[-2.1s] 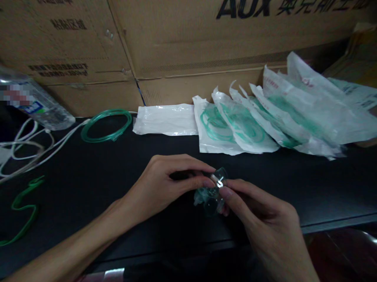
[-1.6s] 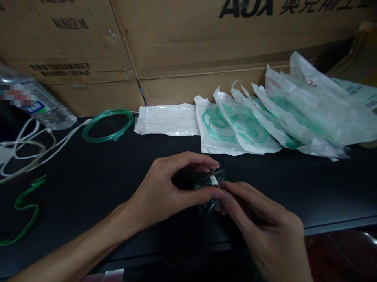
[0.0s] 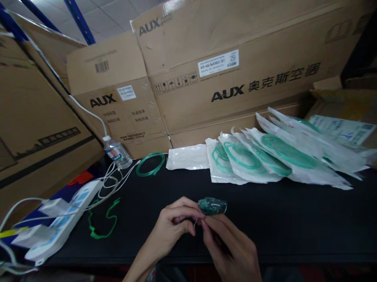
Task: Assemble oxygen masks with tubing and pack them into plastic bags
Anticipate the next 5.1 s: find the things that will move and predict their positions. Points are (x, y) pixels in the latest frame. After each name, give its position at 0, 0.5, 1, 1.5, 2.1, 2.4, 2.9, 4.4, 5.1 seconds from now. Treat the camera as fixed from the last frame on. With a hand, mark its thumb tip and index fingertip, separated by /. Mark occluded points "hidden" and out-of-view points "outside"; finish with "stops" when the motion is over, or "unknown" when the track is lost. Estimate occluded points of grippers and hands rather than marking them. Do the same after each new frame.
clear green oxygen mask without strap: (212, 206) (212, 206) (212, 206) (212, 206) (204, 201) (203, 203) (187, 214) hidden (171, 207)
small metal nose clip: (195, 222) (196, 224) hidden hidden (136, 222) stops
white and clear plastic bag: (221, 161) (221, 161) (221, 161) (221, 161) (221, 161) (221, 161) (221, 161) (219, 157) (183, 134)
coiled green oxygen tubing: (223, 159) (223, 159) (223, 159) (223, 159) (223, 159) (223, 159) (223, 159) (221, 155) (184, 133)
left hand: (201, 224)/(204, 219) (201, 230)/(204, 223) (168, 228)/(169, 217) (133, 227)/(144, 215) (200, 195)/(204, 192) (197, 196)/(199, 195) (186, 197)/(193, 201) (211, 150)/(208, 148) (166, 145)/(162, 155)
right hand: (207, 226)/(198, 227) (210, 229)/(197, 231) (213, 226)/(205, 212) (224, 207)/(224, 196) (215, 201)/(213, 190) (208, 210)/(202, 193) (194, 240)/(192, 205) (239, 177)/(240, 170) (207, 170)/(203, 164)

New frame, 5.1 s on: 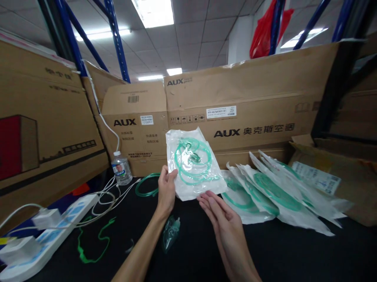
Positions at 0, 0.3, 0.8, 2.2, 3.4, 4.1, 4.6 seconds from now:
white and clear plastic bag: (193, 163) (196, 162) (202, 175) (185, 181) (192, 183) stops
coiled green oxygen tubing: (193, 161) (199, 162) (202, 176) (238, 238) (243, 246) (234, 255) (221, 246)
oxygen mask with green strap: (192, 157) (195, 158) (201, 174) (223, 228) (225, 236) (215, 241) (204, 236)
left hand: (177, 170)/(171, 177) (185, 173)/(184, 163) (186, 169)/(196, 171) (189, 158)/(188, 156) (204, 185)/(202, 176) (179, 245)/(183, 220) (185, 229)/(183, 210)
right hand: (212, 197)/(207, 191) (212, 190)/(212, 187) (213, 188)/(211, 185) (249, 220)/(247, 232) (252, 225)/(248, 237) (240, 233)/(240, 241) (226, 223)/(226, 233)

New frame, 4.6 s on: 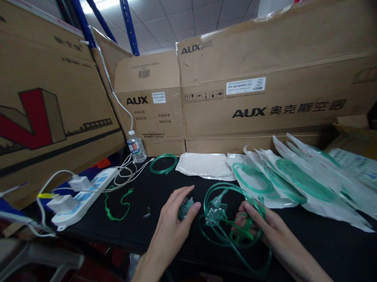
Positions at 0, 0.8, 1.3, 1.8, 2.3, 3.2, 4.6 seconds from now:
coiled green oxygen tubing: (234, 223) (218, 195) (217, 201) (218, 199) (227, 195) (218, 190) (228, 186)
oxygen mask with green strap: (216, 212) (217, 175) (209, 191) (204, 192) (199, 188) (194, 191) (227, 180)
left hand: (197, 204)/(196, 187) (214, 183)/(212, 184) (212, 190)/(211, 188) (211, 189)/(210, 185) (209, 180)/(214, 179) (210, 170)/(208, 179) (222, 182)/(220, 184)
right hand: (241, 203)/(239, 212) (226, 169)/(223, 167) (241, 173)/(232, 173) (247, 196)/(248, 193) (261, 182)/(259, 181) (239, 173)/(237, 171) (216, 186)/(220, 187)

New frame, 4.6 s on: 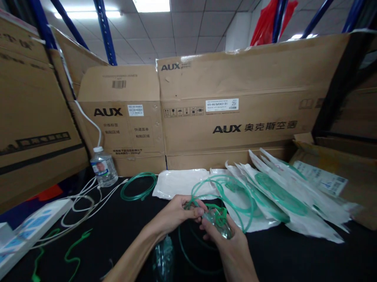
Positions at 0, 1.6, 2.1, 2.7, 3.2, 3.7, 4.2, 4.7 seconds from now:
coiled green oxygen tubing: (215, 215) (197, 213) (201, 198) (196, 198) (194, 197) (196, 196) (193, 204) (184, 194)
oxygen mask with green strap: (217, 222) (234, 248) stops
left hand: (208, 212)/(206, 213) (193, 184)/(195, 190) (180, 175)/(183, 188) (185, 179)/(185, 190) (184, 179)/(182, 185) (180, 176)/(184, 182) (183, 178)/(179, 188) (169, 170)/(170, 173)

